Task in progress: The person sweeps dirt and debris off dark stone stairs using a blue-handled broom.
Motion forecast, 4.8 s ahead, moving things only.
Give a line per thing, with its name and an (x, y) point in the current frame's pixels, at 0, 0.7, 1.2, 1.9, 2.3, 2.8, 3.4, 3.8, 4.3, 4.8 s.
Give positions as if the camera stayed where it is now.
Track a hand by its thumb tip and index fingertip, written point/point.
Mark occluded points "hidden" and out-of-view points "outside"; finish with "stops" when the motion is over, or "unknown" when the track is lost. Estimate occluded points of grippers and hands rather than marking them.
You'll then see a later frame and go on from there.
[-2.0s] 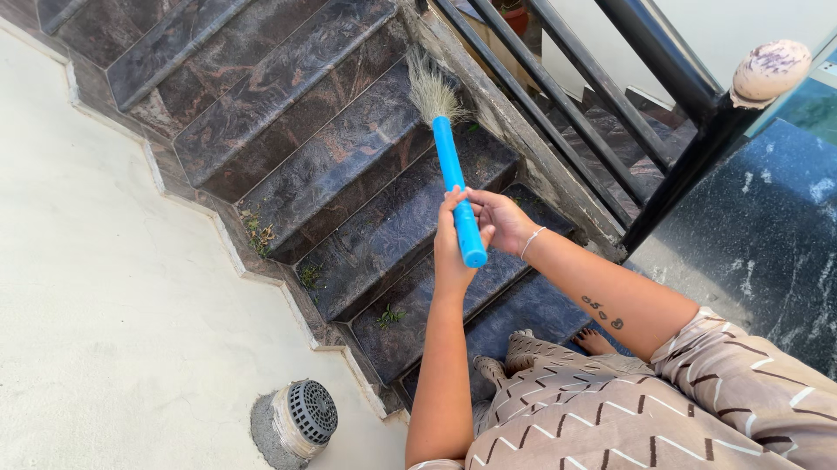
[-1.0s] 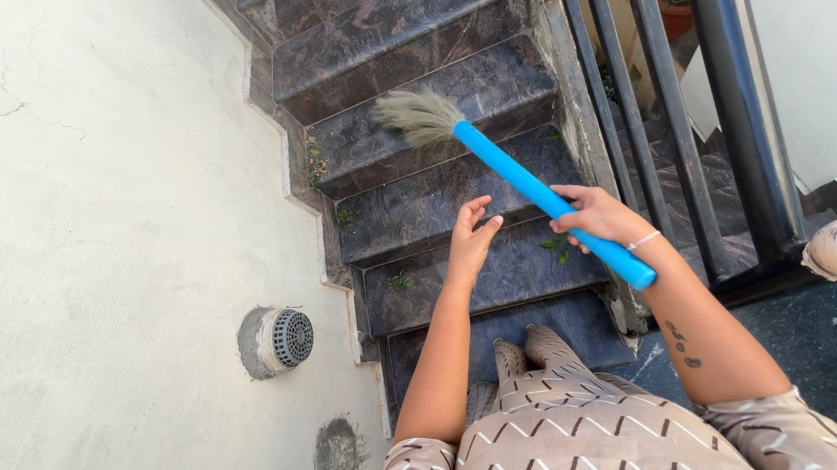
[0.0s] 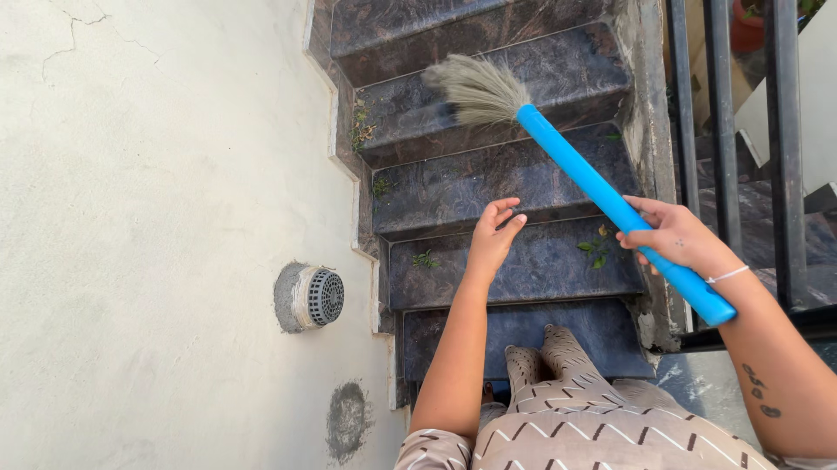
blue-handled grass broom: (583, 176) (483, 177) (432, 154) (495, 129) (452, 165) (491, 99) (502, 81) (438, 167) (608, 142) (489, 179)
left hand: (522, 217)/(516, 202) (476, 220)/(473, 209) (427, 224)/(425, 214) (438, 219)/(435, 210) (430, 228)/(425, 220) (472, 191)/(464, 181) (427, 216)/(422, 207) (415, 227)/(412, 218) (450, 220)/(451, 205) (496, 296)/(499, 262)
right hand: (627, 240)/(619, 199) (512, 249)/(518, 208) (479, 208)/(472, 168) (566, 185)/(543, 139) (528, 207)/(500, 170) (549, 146)/(532, 105) (616, 122)/(578, 81) (529, 197)/(497, 163) (680, 244)/(679, 184) (514, 213)/(511, 209)

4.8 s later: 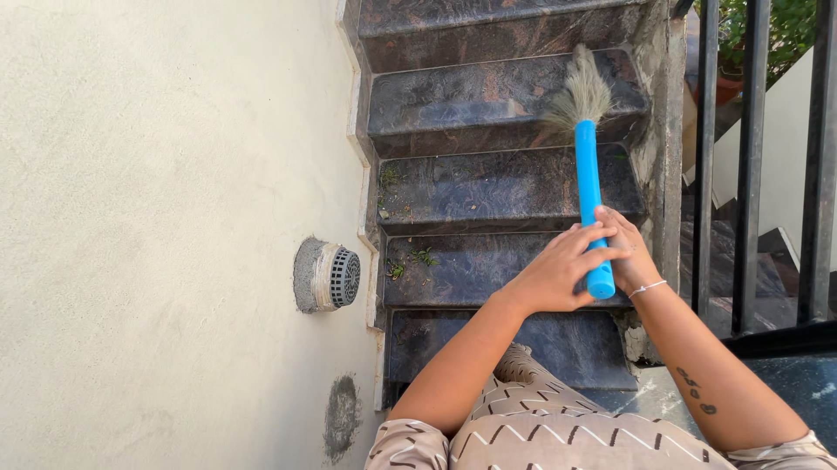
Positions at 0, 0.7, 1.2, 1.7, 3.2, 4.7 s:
blue-handled grass broom: (588, 175) (622, 138) (513, 161) (642, 165) (578, 150) (539, 224)
left hand: (596, 292)/(613, 253) (654, 215)/(628, 218) (582, 213)/(571, 227) (629, 242)/(623, 243) (575, 244)/(580, 233) (496, 248)/(487, 231)
right hand: (599, 215)/(590, 213) (583, 168)/(589, 160) (496, 207)/(492, 198) (590, 216)/(590, 205) (594, 179)/(592, 177) (543, 239)/(530, 213)

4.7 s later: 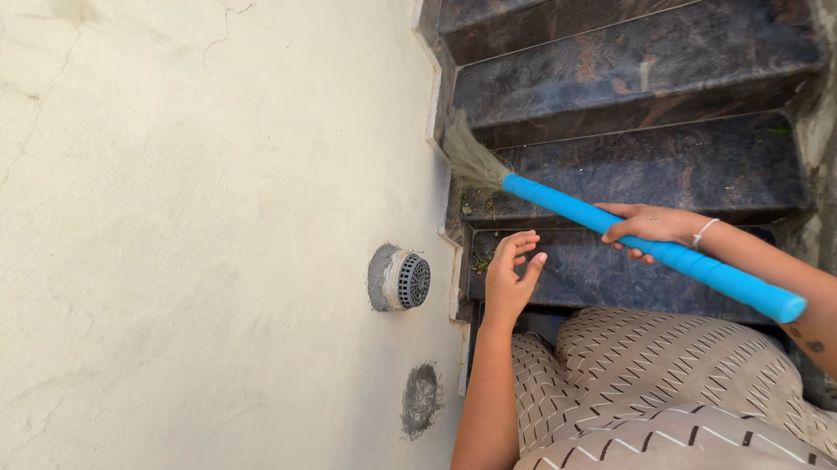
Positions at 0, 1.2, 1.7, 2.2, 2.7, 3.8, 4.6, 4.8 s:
blue-handled grass broom: (602, 221) (799, 155) (817, 140) (635, 156) (554, 179) (560, 168) (637, 162) (561, 166)
left hand: (543, 255)/(534, 236) (758, 265)/(731, 270) (793, 237)/(772, 244) (633, 248)/(619, 254) (589, 258)/(570, 263) (592, 256)/(571, 257) (636, 271)/(618, 269) (624, 260)/(606, 261)
right hand: (603, 239)/(594, 205) (738, 184)/(726, 164) (718, 188)/(741, 165) (602, 202)/(602, 190) (552, 217)/(552, 203) (550, 222)/(554, 198) (595, 213)/(601, 198) (555, 218)/(553, 200)

